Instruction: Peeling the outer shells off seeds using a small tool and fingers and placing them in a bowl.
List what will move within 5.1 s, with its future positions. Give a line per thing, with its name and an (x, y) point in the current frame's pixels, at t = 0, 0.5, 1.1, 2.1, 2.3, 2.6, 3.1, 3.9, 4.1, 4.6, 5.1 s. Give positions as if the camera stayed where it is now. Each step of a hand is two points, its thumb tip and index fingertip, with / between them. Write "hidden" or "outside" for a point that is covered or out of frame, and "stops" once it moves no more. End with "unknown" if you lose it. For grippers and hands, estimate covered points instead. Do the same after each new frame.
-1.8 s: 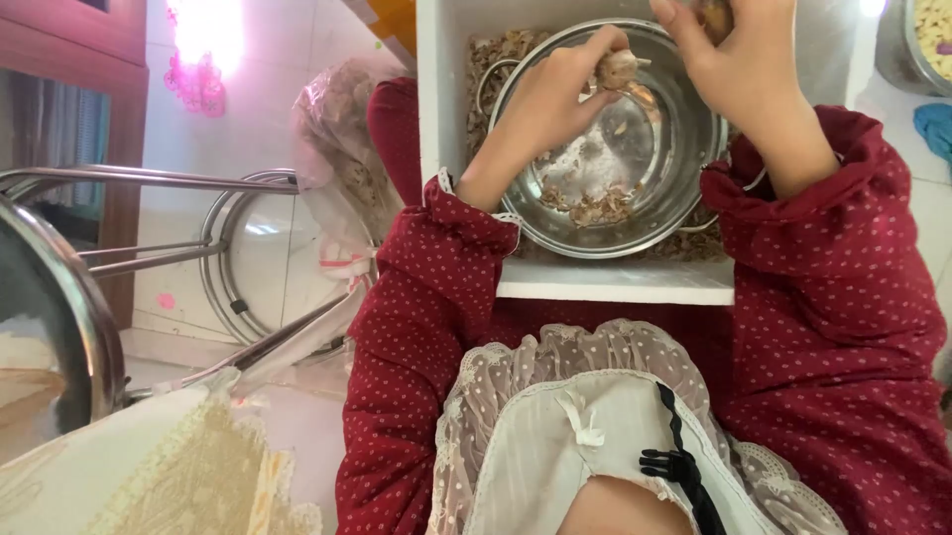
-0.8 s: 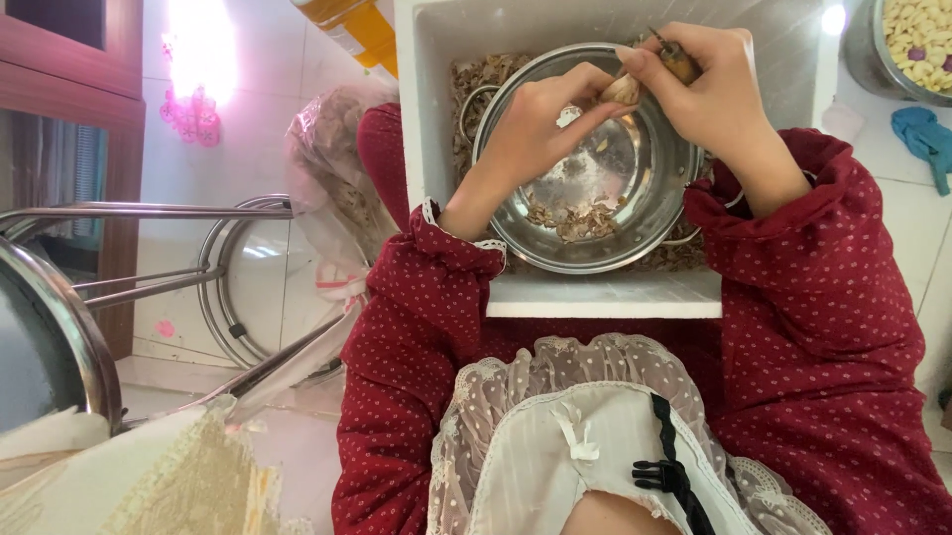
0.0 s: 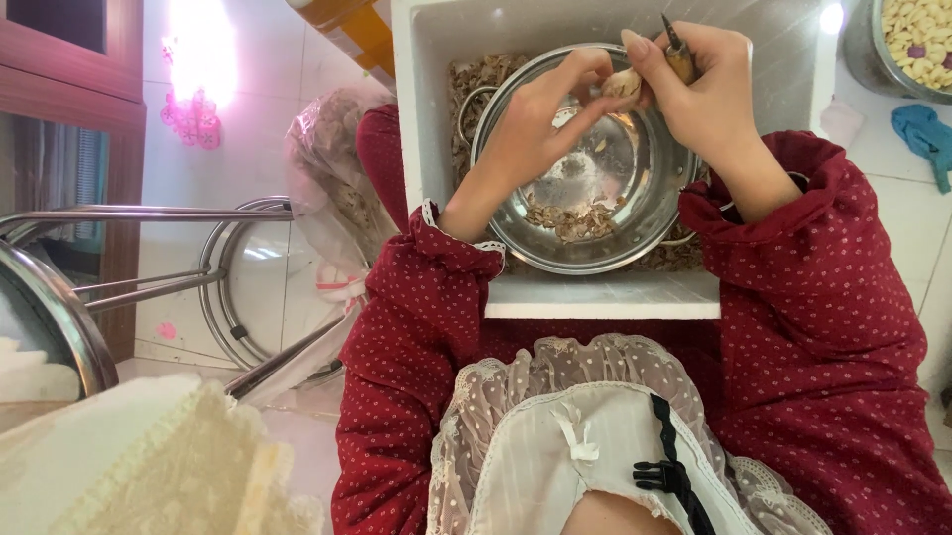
garlic bulb: (623, 85) (624, 87) (632, 83) (626, 76) (631, 67) (630, 67) (623, 76) (629, 63) (644, 54) (619, 66) (612, 83)
small knife with wooden handle: (677, 53) (681, 46) (685, 43) (690, 45) (698, 41) (695, 41) (686, 44) (695, 41) (713, 33) (694, 50) (672, 63)
left hand: (616, 106)/(613, 75) (608, 89)/(617, 72) (599, 85)/(621, 71) (589, 68)/(582, 91) (588, 68)/(581, 82) (573, 61)/(579, 74) (507, 35)/outside (602, 82)/(599, 72) (564, 49)/(567, 52) (633, 105)/(603, 21) (615, 107)/(619, 79)
right hand: (626, 39)/(640, 87) (631, 34)/(641, 89) (638, 28)/(652, 87) (641, 27)/(647, 76) (653, 18)/(657, 63) (647, 22)/(655, 63) (636, 29)/(643, 67) (650, 13)/(653, 68) (673, 4)/(670, 54) (637, 27)/(650, 80) (619, 53)/(638, 85)

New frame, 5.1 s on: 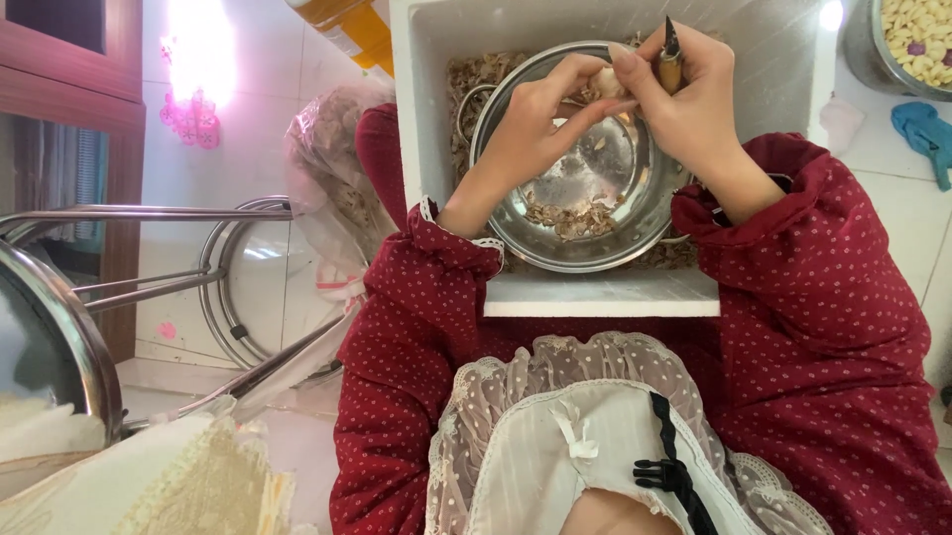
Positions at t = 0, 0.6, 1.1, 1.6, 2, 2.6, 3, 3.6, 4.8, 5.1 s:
garlic bulb: (610, 82) (619, 60) (588, 139) stops
small knife with wooden handle: (669, 61) (690, 46) (594, 115) (613, 63) (614, 71) (591, 86) hidden hidden (630, 53) (600, 74)
garlic clove: hidden (592, 47) (578, 34) (579, 41) (588, 37) (563, 63) (563, 63) (563, 60) (557, 59) (565, 63)
left hand: (613, 105)/(616, 77) (580, 60)/(589, 38) (564, 46)/(574, 28) (560, 53)/(571, 39) (581, 74)/(584, 22) (557, 71)/(564, 47) (562, 74)/(574, 59) (563, 70)/(570, 53) (569, 68)/(588, 39) (580, 76)/(594, 35)
right hand: (617, 51)/(636, 83) (641, 22)/(642, 62) (573, 136)/(605, 133) (609, 71)/(596, 18) (611, 67)/(589, 42) (588, 94)/(571, 60) (600, 82)/(574, 67) (592, 82)/(573, 60) (630, 50)/(616, 17) (598, 82)/(583, 49)

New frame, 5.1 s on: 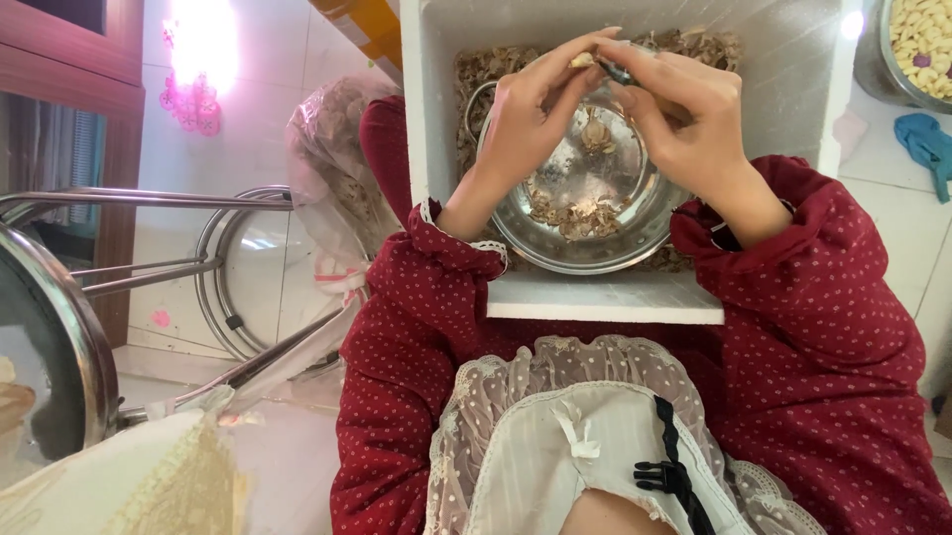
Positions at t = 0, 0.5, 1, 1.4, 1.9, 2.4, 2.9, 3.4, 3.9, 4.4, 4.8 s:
small knife with wooden handle: (617, 73) (621, 84) (617, 81) (614, 78) (610, 75) (603, 74) (603, 79) (601, 77) (600, 80) (622, 59) (641, 39)
garlic clove: (582, 59) (581, 66) (586, 66) (599, 50) (589, 57) (581, 58) (581, 62) (583, 56) (583, 59) (596, 63) (598, 67)
left hand: (596, 73)/(613, 33) (592, 78)/(617, 38) (592, 77)/(621, 42) (607, 86)/(591, 4) (580, 60)/(593, 86) (569, 54)/(574, 102) (571, 58)/(575, 102) (575, 70)/(596, 66) (573, 67)/(595, 94) (582, 69)/(602, 84) (582, 71)/(603, 90)
right hand: (614, 81)/(601, 47) (618, 83)/(594, 63) (613, 85)/(596, 56) (628, 67)/(611, 43) (617, 80)/(602, 41) (607, 77)/(597, 46) (629, 75)/(595, 56) (618, 78)/(596, 49) (615, 79)/(594, 55) (626, 68)/(613, 35) (647, 48)/(636, 13)

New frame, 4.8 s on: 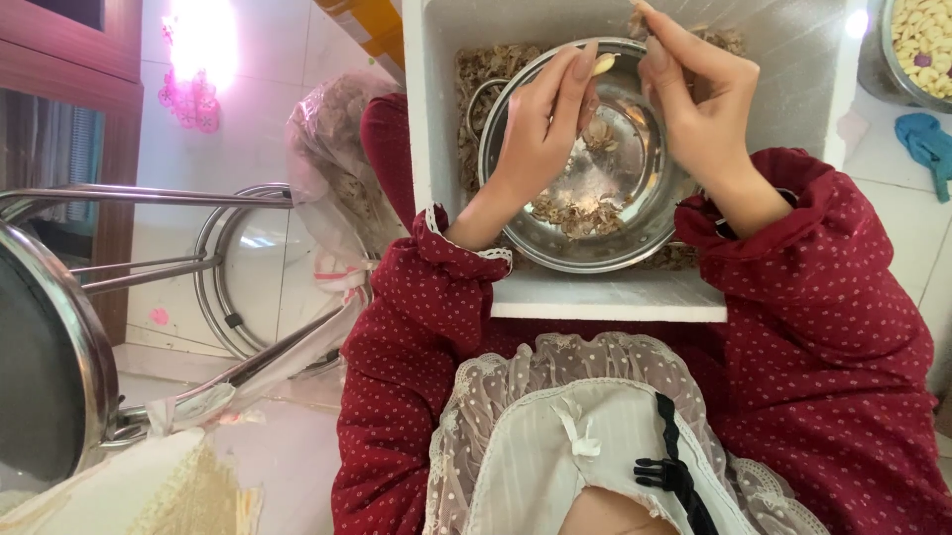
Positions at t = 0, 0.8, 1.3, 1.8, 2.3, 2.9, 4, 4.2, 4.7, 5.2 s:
small knife with wooden handle: (646, 36) (609, 78) (608, 79) (608, 80) (613, 70) (608, 71) (612, 66) (617, 69) (613, 81) (616, 72)
left hand: (587, 68)/(607, 87) (574, 55)/(595, 77) (582, 59)/(596, 68) (580, 63)/(595, 67) (591, 60)/(599, 69) (577, 47)/(587, 78) (579, 47)/(596, 69) (585, 48)/(594, 73) (587, 52)/(596, 78) (586, 55)/(593, 70)
right hand: (651, 45)/(641, 10) (611, 91)/(598, 55) (610, 92)/(598, 54) (617, 82)/(592, 61) (614, 79)/(600, 51) (625, 78)/(604, 43) (620, 79)/(605, 49) (630, 84)/(612, 47) (619, 86)/(601, 57) (623, 82)/(602, 54)

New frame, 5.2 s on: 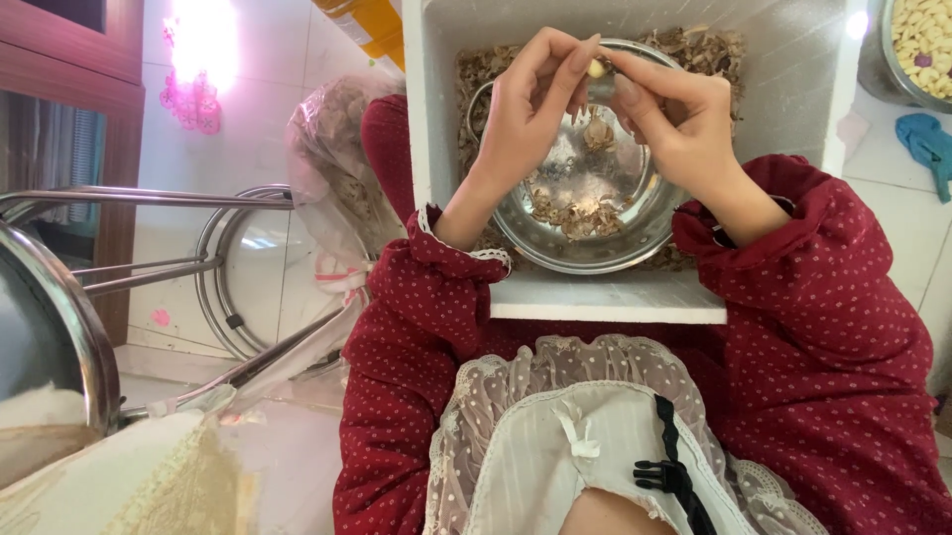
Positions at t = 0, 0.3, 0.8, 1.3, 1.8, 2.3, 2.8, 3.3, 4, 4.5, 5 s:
small knife with wooden handle: (616, 74) (612, 74) (616, 69) (615, 71) (619, 70) (636, 45) (675, 15) (662, 24) (653, 24) (648, 27) (655, 30)
garlic clove: (595, 68) (592, 64) (597, 64) (599, 62) (596, 62) (581, 49) stops
left hand: (586, 57)/(594, 72) (583, 53)/(591, 74) (584, 53)/(598, 73) (598, 62)/(589, 74) (605, 74)/(601, 58) (586, 58)/(592, 31) stops
right hand: (623, 84)/(603, 56) (614, 89)/(600, 51) (625, 82)/(605, 48) (620, 82)/(605, 51) (632, 72)/(617, 35) (644, 52)/(625, 20) (683, 14)/(705, 51) (662, 26)/(650, 13) (655, 28)/(641, 20) (651, 34)/(632, 16) (651, 37)/(630, 10)

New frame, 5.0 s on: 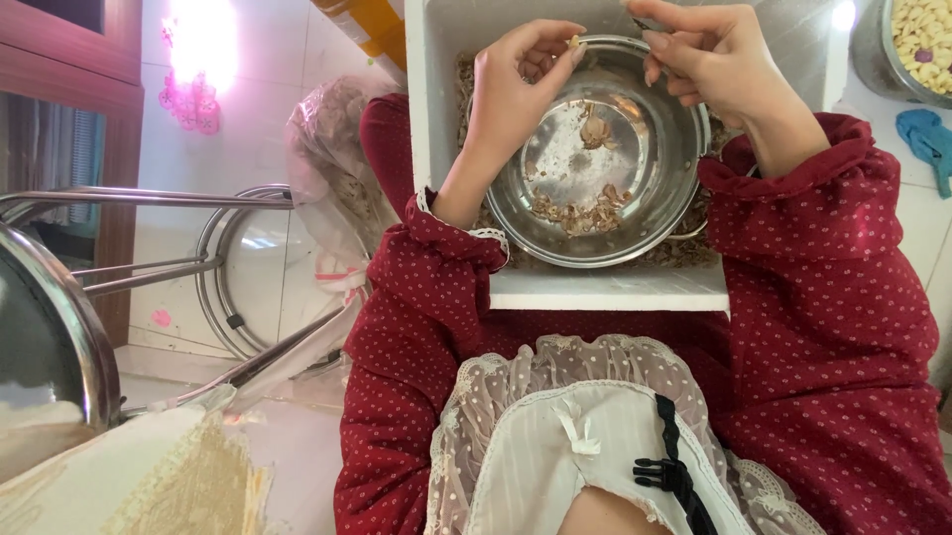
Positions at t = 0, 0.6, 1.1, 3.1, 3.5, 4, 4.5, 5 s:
garlic bulb: (593, 132) (593, 132) (593, 132) (593, 132) (592, 135) (593, 130) (598, 76) (599, 71)
small knife with wooden handle: (652, 28) (627, 49) (631, 47) hidden (613, 110) (606, 113) (637, 73) (645, 74)
left hand: (581, 51)/(585, 35) (578, 51)/(581, 36) (580, 53)/(583, 38) (594, 53)/(573, 9) (587, 51)/(569, 5) (590, 57)/(580, 20) (576, 64)/(579, 48) (608, 72)/(617, 59)
right hand: (648, 35)/(626, 8) (626, 56)/(608, 58) (626, 54)/(616, 48) outside/(710, 25) (582, 130)/(621, 137) (584, 138)/(610, 133) (590, 90)/(595, 92) (598, 84)/(603, 90)

